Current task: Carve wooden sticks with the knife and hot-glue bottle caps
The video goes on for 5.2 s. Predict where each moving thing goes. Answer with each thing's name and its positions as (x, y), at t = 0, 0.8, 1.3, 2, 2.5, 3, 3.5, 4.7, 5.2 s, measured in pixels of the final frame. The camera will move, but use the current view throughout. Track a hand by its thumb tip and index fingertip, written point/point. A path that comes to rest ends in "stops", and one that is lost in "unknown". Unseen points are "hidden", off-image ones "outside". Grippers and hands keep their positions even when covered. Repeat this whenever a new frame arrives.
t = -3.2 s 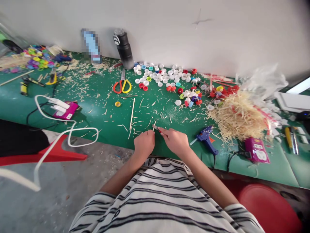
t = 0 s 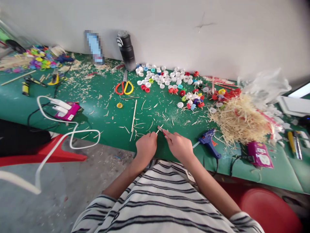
red utility knife: (164, 131) (161, 129) (163, 131) (165, 133) (164, 134) (163, 133) (161, 131) (162, 131) (166, 119)
right hand: (167, 137)/(164, 131) (164, 132)/(162, 127) (165, 134)/(163, 128) (168, 136)/(164, 130) (167, 137)/(163, 132) (166, 136)/(162, 131) (163, 136)/(160, 131) (166, 136)/(163, 130) (168, 124)/(166, 119)

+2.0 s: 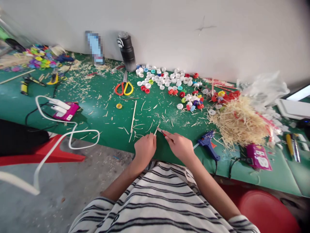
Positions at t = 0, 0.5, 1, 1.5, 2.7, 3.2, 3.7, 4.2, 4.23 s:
red utility knife: (164, 134) (163, 135) (162, 134) (160, 132) (162, 132) (165, 120) (164, 133) stops
right hand: (167, 137)/(164, 131) (166, 138)/(162, 133) (165, 137)/(161, 132) (163, 137)/(159, 131) (165, 137)/(162, 131) (167, 125)/(165, 120) (167, 137)/(164, 132) stops

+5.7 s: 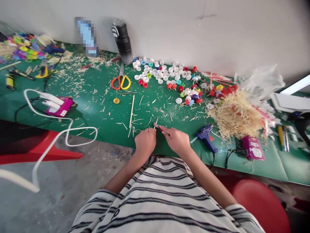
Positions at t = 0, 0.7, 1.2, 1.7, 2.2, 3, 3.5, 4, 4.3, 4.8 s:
left hand: (154, 130)/(151, 135) (154, 130)/(151, 135) (154, 130)/(150, 134) (151, 131)/(149, 136) (151, 132)/(148, 137) (152, 135)/(149, 142) stops

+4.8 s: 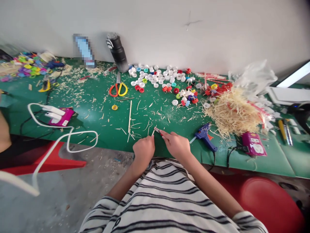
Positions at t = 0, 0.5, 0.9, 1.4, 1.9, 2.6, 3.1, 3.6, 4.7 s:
red utility knife: (161, 132) (160, 130) (163, 132) (158, 136) (159, 130) (155, 133) (156, 134) (164, 123) (154, 132)
right hand: (164, 136)/(160, 131) (165, 134)/(162, 129) (166, 136)/(163, 131) (161, 139)/(158, 134) (163, 133)/(160, 128) (159, 137)/(156, 131) (159, 138)/(156, 132) (166, 126)/(163, 121) (158, 136)/(155, 130)

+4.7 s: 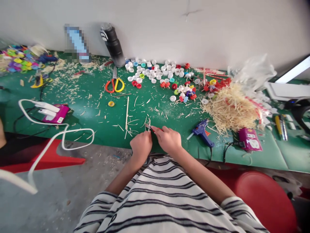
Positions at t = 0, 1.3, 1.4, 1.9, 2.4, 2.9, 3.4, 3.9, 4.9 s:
red utility knife: (152, 129) (161, 128) (159, 131) (160, 127) (157, 131) (157, 126) (160, 133) (160, 131) (157, 128)
right hand: (156, 133)/(153, 127) (164, 131)/(160, 126) (164, 134)/(159, 129) (162, 129)/(159, 125) (161, 134)/(157, 130) (160, 129)/(157, 125) (163, 135)/(159, 131) (165, 134)/(160, 131) (159, 130)/(155, 127)

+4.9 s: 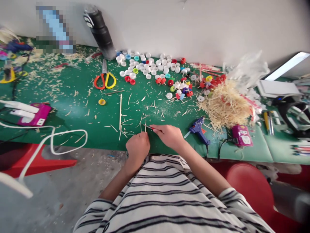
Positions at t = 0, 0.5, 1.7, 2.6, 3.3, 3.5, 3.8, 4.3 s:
right hand: (155, 130)/(151, 127) (158, 131)/(153, 128) (157, 132)/(153, 129) (158, 135)/(155, 129) (155, 131)/(151, 126) (157, 132)/(153, 127) (157, 134)/(154, 127) (156, 131)/(152, 126)

